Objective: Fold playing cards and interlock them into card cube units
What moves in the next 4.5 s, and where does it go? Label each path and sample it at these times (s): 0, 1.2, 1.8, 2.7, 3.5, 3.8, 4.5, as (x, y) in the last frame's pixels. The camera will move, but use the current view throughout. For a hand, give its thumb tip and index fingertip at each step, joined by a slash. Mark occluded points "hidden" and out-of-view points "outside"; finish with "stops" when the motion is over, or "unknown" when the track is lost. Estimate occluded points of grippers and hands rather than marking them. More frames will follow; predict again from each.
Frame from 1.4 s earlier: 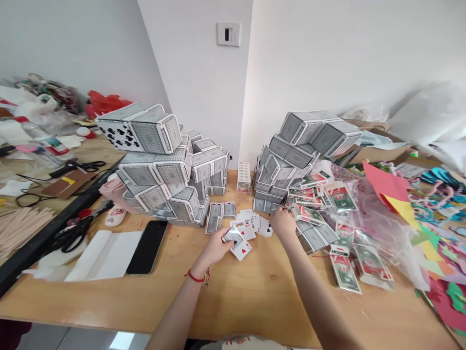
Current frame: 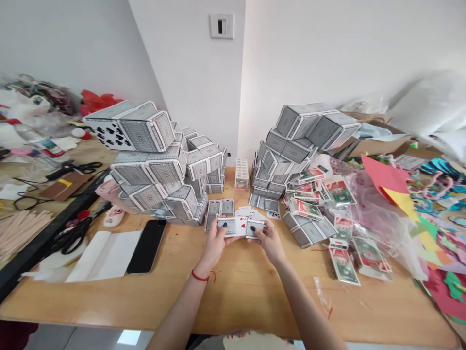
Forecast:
folded grey-backed card: (255, 228) (250, 235) (252, 233) (244, 233) hidden hidden hidden
left hand: (227, 227)/(225, 218) (234, 233)/(231, 226) (232, 233)/(229, 226) (232, 236)/(227, 228) (225, 232)/(224, 226) (225, 231)/(222, 224) (224, 229)/(221, 221)
right hand: (255, 228)/(257, 225) (247, 234)/(251, 226) (249, 234)/(253, 226) (256, 227)/(253, 222) (246, 234)/(247, 221) (249, 232)/(251, 219) (246, 238)/(247, 223)

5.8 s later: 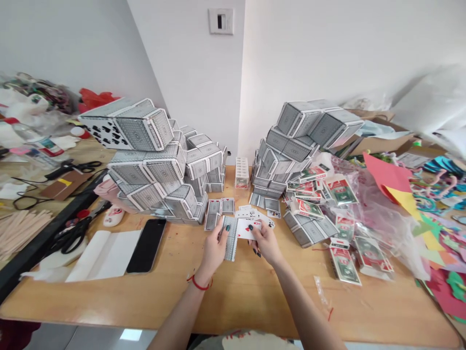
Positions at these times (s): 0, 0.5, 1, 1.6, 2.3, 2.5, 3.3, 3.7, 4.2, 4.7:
interlocked grey-backed card unit: (230, 232) (231, 233) (228, 238) (230, 242) (226, 237) (226, 236) (229, 236) (229, 237) (232, 239) (231, 241)
red hearts playing card: (248, 229) (249, 230) (246, 237) (246, 240) (240, 229) (240, 228) (239, 227) (239, 230) hidden hidden
folded grey-backed card: (272, 204) (272, 204) (272, 204) (272, 204) (267, 205) (256, 215) (256, 226) (252, 229) (247, 231) (246, 232)
left hand: (227, 231)/(223, 218) (228, 231)/(224, 219) (233, 229)/(232, 224) (235, 231)/(234, 227) (222, 227)/(224, 223) (221, 226)/(224, 222) (222, 226)/(224, 220) (224, 226)/(227, 223) stops
right hand: (252, 226)/(253, 231) (250, 229)/(253, 234) (246, 234)/(251, 249) (242, 235)/(245, 251) (263, 209)/(274, 199) (257, 222)/(261, 208) (256, 226)/(264, 218) (254, 227)/(256, 215) (246, 231)/(250, 224) (260, 228)/(253, 225)

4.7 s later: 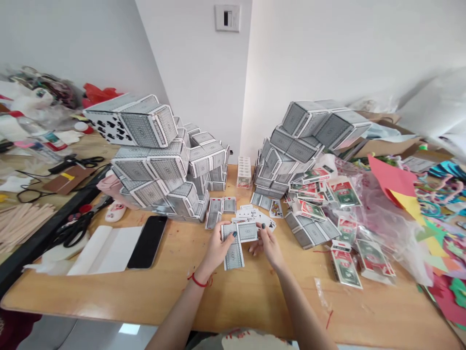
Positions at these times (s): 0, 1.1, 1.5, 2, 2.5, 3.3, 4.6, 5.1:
interlocked grey-backed card unit: (232, 240) (223, 240) (222, 240) (223, 239) (221, 239) stops
folded grey-backed card: (248, 231) (236, 228) (236, 228) (238, 227) (235, 228) (236, 229) (238, 234) (237, 234)
clubs face card: hidden (257, 223) (261, 219) (256, 226) (254, 221) (255, 222) (258, 233) (257, 233)
left hand: (234, 235)/(230, 224) (223, 235)/(219, 225) (222, 235)/(218, 225) (224, 234)/(220, 224) (221, 236)/(217, 225) (221, 236)/(217, 226) (230, 237)/(227, 233) (229, 236)/(226, 234)
right hand: (261, 228)/(254, 224) (264, 219)/(263, 220) (272, 216)/(270, 218) (264, 219)/(262, 223) (267, 216)/(264, 218) (267, 217)/(263, 219) (261, 228)/(256, 228) (259, 228)/(254, 228)

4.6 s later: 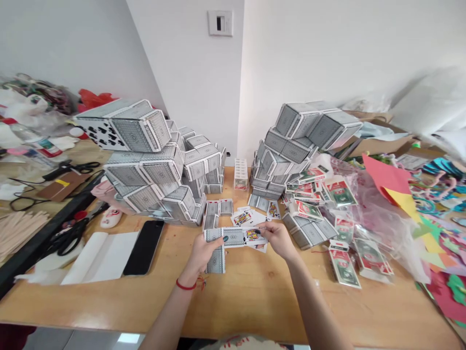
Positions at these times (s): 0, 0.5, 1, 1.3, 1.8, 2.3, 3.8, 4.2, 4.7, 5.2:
interlocked grey-backed card unit: (217, 245) (217, 245) (219, 245) (220, 245) (222, 243) (221, 242) (243, 254) (243, 243) (240, 243) (243, 249)
clubs face card: (255, 235) (254, 236) (254, 236) (254, 236) (257, 234) (254, 234) (242, 222) (221, 214) (219, 214) (222, 223)
left hand: (227, 240)/(224, 236) (226, 239)/(224, 237) (230, 240)/(227, 237) (231, 239)/(227, 235) (234, 236)/(231, 232) (233, 236)/(230, 232) (235, 234)/(236, 227) (228, 227)/(225, 219) (234, 231)/(227, 219) (232, 234)/(225, 215)
right hand: (258, 230)/(254, 230) (256, 230)/(251, 230) (253, 230)/(249, 231) (251, 230)/(249, 232) (256, 229)/(255, 229) (253, 227)/(252, 230) (243, 236)/(246, 241) (248, 242)/(245, 232) (244, 245)/(238, 238) (239, 264)/(236, 236)

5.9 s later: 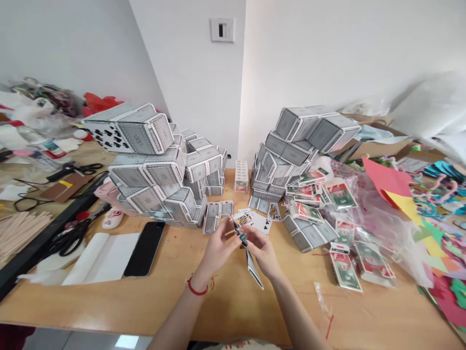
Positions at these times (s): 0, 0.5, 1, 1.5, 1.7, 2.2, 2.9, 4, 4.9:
interlocked grey-backed card unit: (251, 262) (260, 257) (262, 257) (261, 258) (261, 257) (263, 259) (267, 262) (252, 238) (256, 238)
clubs face card: (236, 226) (232, 229) (234, 231) (233, 228) (233, 227) (232, 225) (233, 230) (221, 223) (226, 239)
left hand: (240, 238)/(234, 217) (235, 244)/(238, 243) (237, 246)/(243, 246) (233, 239)/(235, 233) (233, 239)/(234, 234) (233, 240)/(237, 236) (236, 241)/(239, 240) (230, 230)/(229, 224) (236, 242)/(230, 239)
right hand: (245, 242)/(243, 228) (248, 245)/(241, 242) (249, 245)/(241, 248) (250, 244)/(242, 246) (249, 244)/(242, 247) (249, 246)/(242, 248) (251, 249)/(243, 247) (265, 237)/(250, 230) (250, 239)/(246, 236)

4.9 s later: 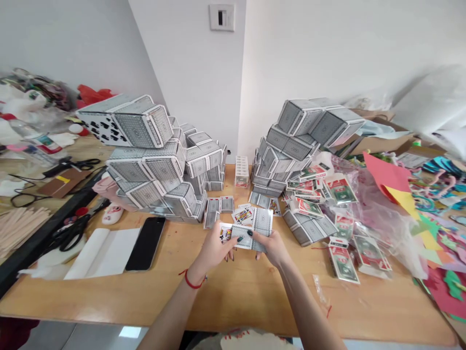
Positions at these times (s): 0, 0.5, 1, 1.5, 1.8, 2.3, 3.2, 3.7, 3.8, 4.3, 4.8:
interlocked grey-backed card unit: (257, 232) (265, 235) (251, 237) (250, 238) (249, 239) (249, 239) (250, 237) (250, 237) (250, 238) (249, 253) (248, 225)
clubs face card: (227, 233) (227, 235) (219, 234) (218, 235) (217, 235) (219, 236) (223, 233) (225, 232) (224, 232) (244, 212) (217, 218)
left hand: (237, 237)/(230, 233) (230, 236)/(230, 237) (224, 235)/(223, 218) (230, 237)/(232, 226) (231, 236)/(230, 229) (232, 239)/(232, 231) (231, 234)/(232, 230) (233, 232)/(233, 233) (234, 234)/(235, 230) (236, 230)/(239, 221) (234, 227)/(229, 219)
right hand: (251, 234)/(247, 230) (273, 218)/(253, 221) (252, 234)/(252, 226) (251, 235)/(252, 215) (248, 249)/(245, 218) (248, 247)/(244, 223) (249, 242)/(246, 222) (248, 241)/(246, 222) (245, 243)/(244, 222) (253, 237)/(230, 241) (246, 232)/(243, 229)

